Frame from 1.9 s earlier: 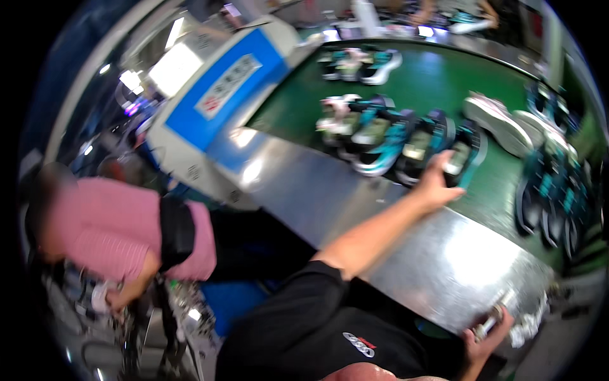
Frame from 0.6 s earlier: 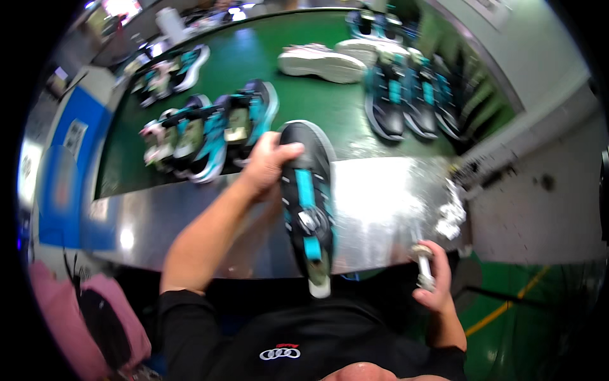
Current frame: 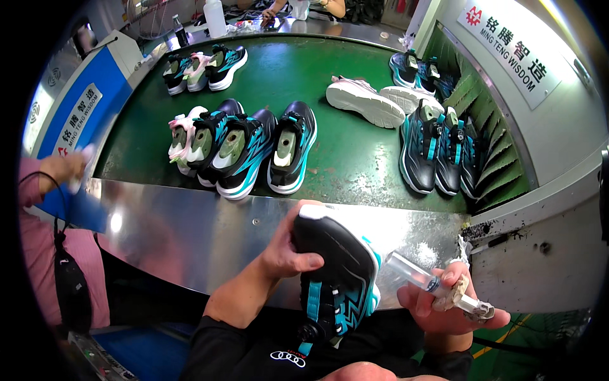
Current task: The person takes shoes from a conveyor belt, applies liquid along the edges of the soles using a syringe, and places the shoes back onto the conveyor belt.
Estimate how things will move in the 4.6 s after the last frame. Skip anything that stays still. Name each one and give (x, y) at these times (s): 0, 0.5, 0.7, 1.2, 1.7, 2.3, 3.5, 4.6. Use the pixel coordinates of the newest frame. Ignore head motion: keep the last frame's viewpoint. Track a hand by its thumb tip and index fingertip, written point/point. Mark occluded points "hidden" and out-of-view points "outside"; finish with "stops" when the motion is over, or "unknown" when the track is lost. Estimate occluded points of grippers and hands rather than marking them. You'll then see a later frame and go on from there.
black and teal sneaker: (335, 274) (333, 285) (332, 284) (330, 278) (323, 264) (319, 256) (307, 257) (281, 269)
clear plastic syringe: (440, 288) (420, 293) (417, 290) (413, 290) (410, 292) (396, 303) (388, 334) (379, 338)
left hand: (321, 265)/(325, 209) (324, 289)/(328, 228) (324, 290)/(329, 230) (314, 271)/(317, 216) (301, 243)/(318, 204) (292, 212)/(313, 187) (274, 190)/(298, 186) (245, 200)/(266, 195)
right hand: (512, 320)/(449, 283) (507, 329)/(428, 286) (503, 329)/(425, 284) (495, 334)/(424, 287) (472, 336)/(415, 282) (447, 347)/(395, 298) (434, 375)/(391, 334) (407, 380)/(381, 336)

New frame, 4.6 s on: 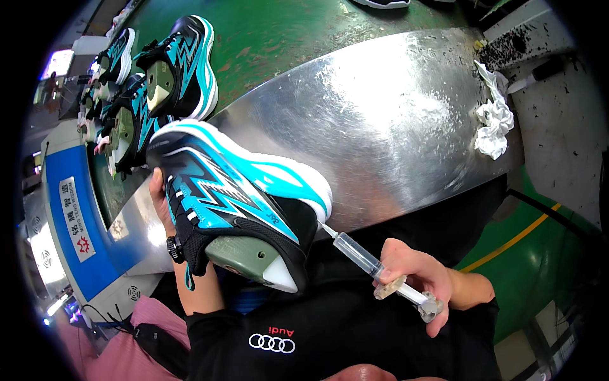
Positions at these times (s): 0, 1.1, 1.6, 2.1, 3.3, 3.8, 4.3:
black and teal sneaker: (243, 205) (248, 231) (252, 211) (266, 215) (309, 178) (306, 165) (299, 187)
clear plastic syringe: (383, 274) (345, 273) (344, 285) (400, 341) (429, 318) (415, 298) (461, 299)
left hand: (153, 168)/(178, 140) (212, 286)/(217, 257) (260, 299)/(274, 250) (297, 294)/(324, 259) (366, 229)/(378, 193) (355, 223)/(397, 192) (338, 267)/(373, 241)
right hand: (433, 340)/(381, 274) (374, 342)/(341, 276) (371, 365)/(334, 283) outside/(390, 344) (393, 379)/(412, 341) (387, 339)/(394, 321) (402, 338)/(445, 323)

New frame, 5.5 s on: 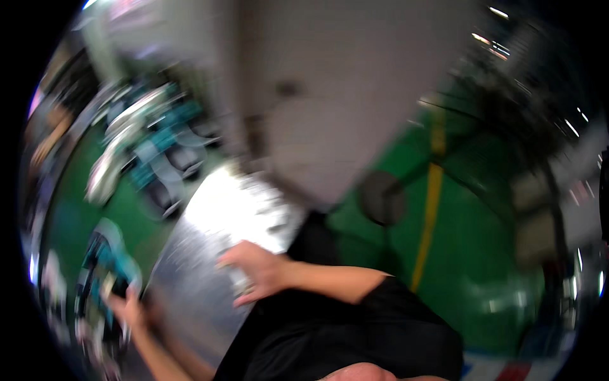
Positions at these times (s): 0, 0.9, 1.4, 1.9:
black and teal sneaker: (108, 271) (160, 304) (163, 305) (147, 364)
clear plastic syringe: (238, 278) (235, 269) (260, 278) (189, 317)
left hand: (129, 286)/(109, 277) (117, 294)/(112, 285) (123, 275)/(126, 270) (145, 356)/(123, 322)
right hand: (239, 300)/(224, 264) (236, 300)/(224, 253) (270, 313)/(246, 260) (268, 310)/(170, 315)

